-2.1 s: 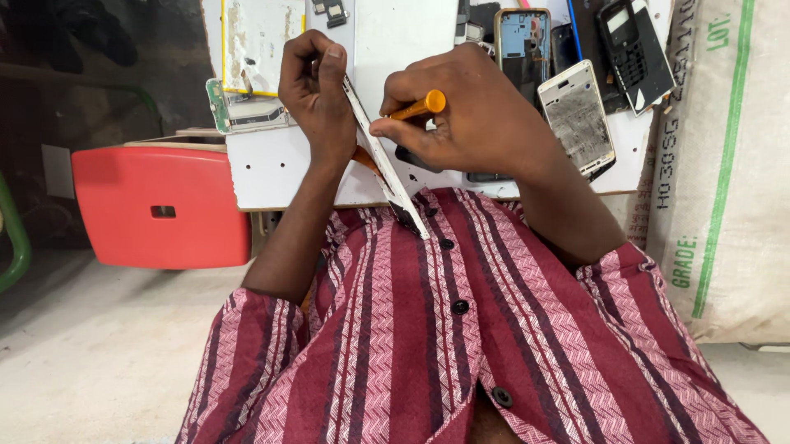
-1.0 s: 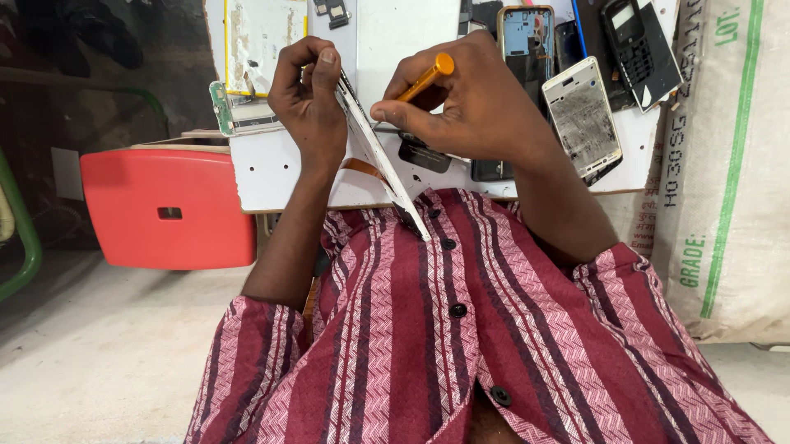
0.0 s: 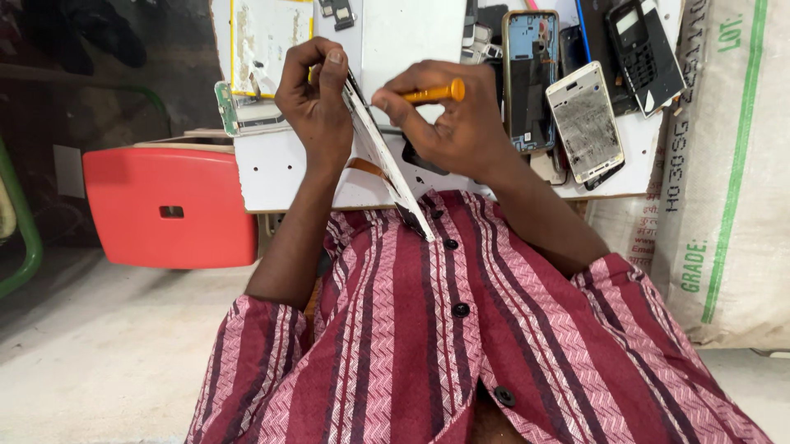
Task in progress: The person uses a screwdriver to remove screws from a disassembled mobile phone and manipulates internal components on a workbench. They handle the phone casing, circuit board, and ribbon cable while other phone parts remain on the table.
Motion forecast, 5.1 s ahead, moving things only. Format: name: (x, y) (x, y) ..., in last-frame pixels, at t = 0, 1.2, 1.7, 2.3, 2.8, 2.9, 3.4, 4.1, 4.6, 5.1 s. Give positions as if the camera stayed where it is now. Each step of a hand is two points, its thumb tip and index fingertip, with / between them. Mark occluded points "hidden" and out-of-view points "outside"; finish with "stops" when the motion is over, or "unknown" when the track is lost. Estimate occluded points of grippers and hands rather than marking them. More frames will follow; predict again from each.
orange screwdriver: (422, 96) (438, 145) (425, 122) (417, 98) (434, 110) (443, 116) (449, 139) (456, 169) (464, 184) (470, 196)
left hand: (335, 52)/(336, 52) (343, 56)/(342, 57) (347, 54)/(347, 54) (360, 63)/(346, 49) (372, 76)/(346, 48) stops
right hand: (378, 95)/(383, 93) (398, 139)/(406, 129) (386, 120)/(400, 119) (376, 109)/(397, 107) (392, 105)/(397, 110) (400, 114)/(401, 111) (410, 136)/(405, 125) (415, 158)/(421, 158) (423, 177)/(429, 178) (429, 195)/(437, 196)

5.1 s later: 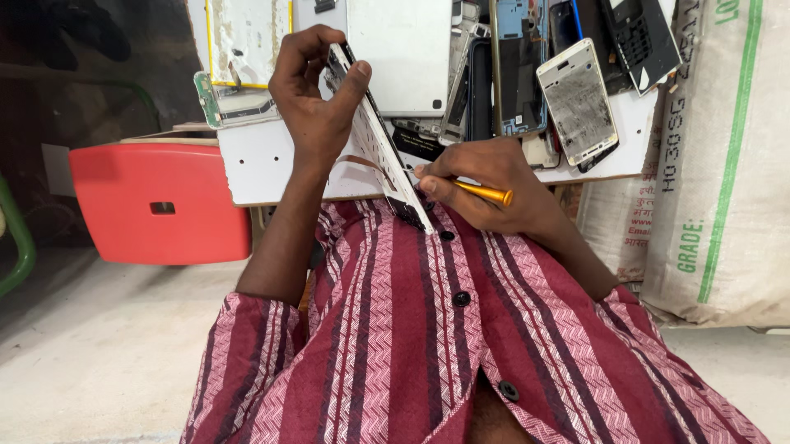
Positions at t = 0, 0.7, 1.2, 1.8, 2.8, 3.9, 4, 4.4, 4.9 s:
orange screwdriver: (467, 187) (472, 206) (476, 209) (460, 197) (473, 211) (480, 212) (481, 217) (466, 212) (438, 219)
left hand: (363, 67)/(339, 43) (363, 68)/(339, 44) (361, 66)/(338, 41) (361, 64)/(336, 38) (345, 65)/(320, 43) (348, 67)/(322, 46) (347, 66)/(323, 45) (350, 64)/(324, 41) (346, 59)/(317, 38)
right hand: (424, 187)/(432, 188) (431, 201)/(440, 202) (434, 205)/(441, 208) (409, 187)/(443, 202) (432, 198)/(430, 203) (433, 204)/(446, 226) (430, 203)/(447, 225) (416, 201)/(439, 212) (396, 201)/(426, 207)

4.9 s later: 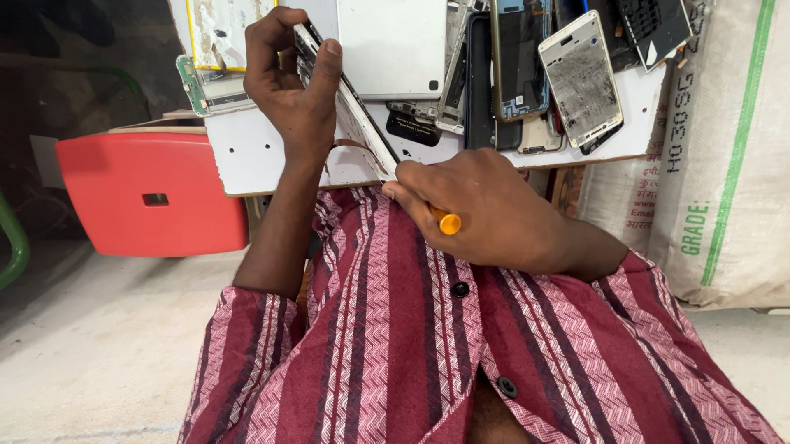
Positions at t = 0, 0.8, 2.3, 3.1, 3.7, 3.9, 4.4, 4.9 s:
white tablet frame with screen and ribbon cable: (359, 121) (332, 126) (335, 128) (337, 128) (330, 123) (331, 127) stops
orange screwdriver: (436, 213) (443, 189) (446, 215) (402, 234) (381, 238) (407, 247) (445, 220) (449, 233)
left hand: (334, 43)/(302, 21) (280, 51)/(255, 28) stops
right hand: (391, 196)/(422, 201) (390, 184)/(432, 194) (429, 235)/(432, 209) (397, 238)/(390, 229) (391, 239)/(377, 234) (405, 250)/(385, 242) (444, 250)/(425, 225) (430, 250)/(427, 231)

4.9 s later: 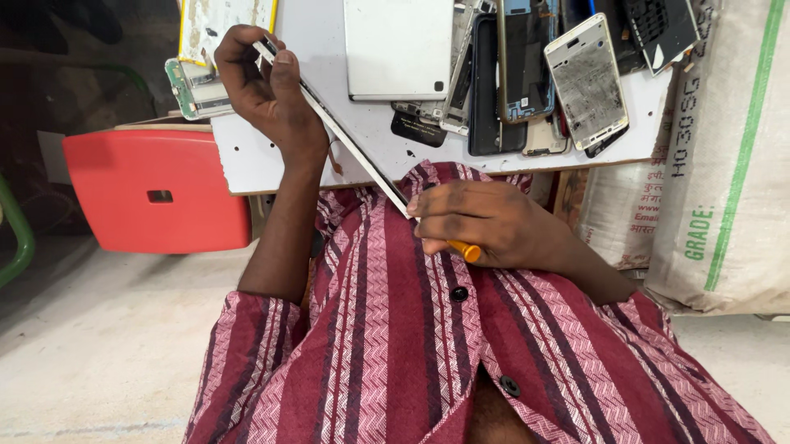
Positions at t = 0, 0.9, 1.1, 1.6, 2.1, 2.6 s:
orange screwdriver: (447, 237) (403, 244) (398, 250) (384, 252) (425, 220) (435, 213)
right hand: (428, 253)/(425, 234) (408, 244)/(395, 237) (411, 252)/(394, 240) (398, 253)/(384, 240) (407, 242)/(404, 227) (410, 230)/(409, 214)

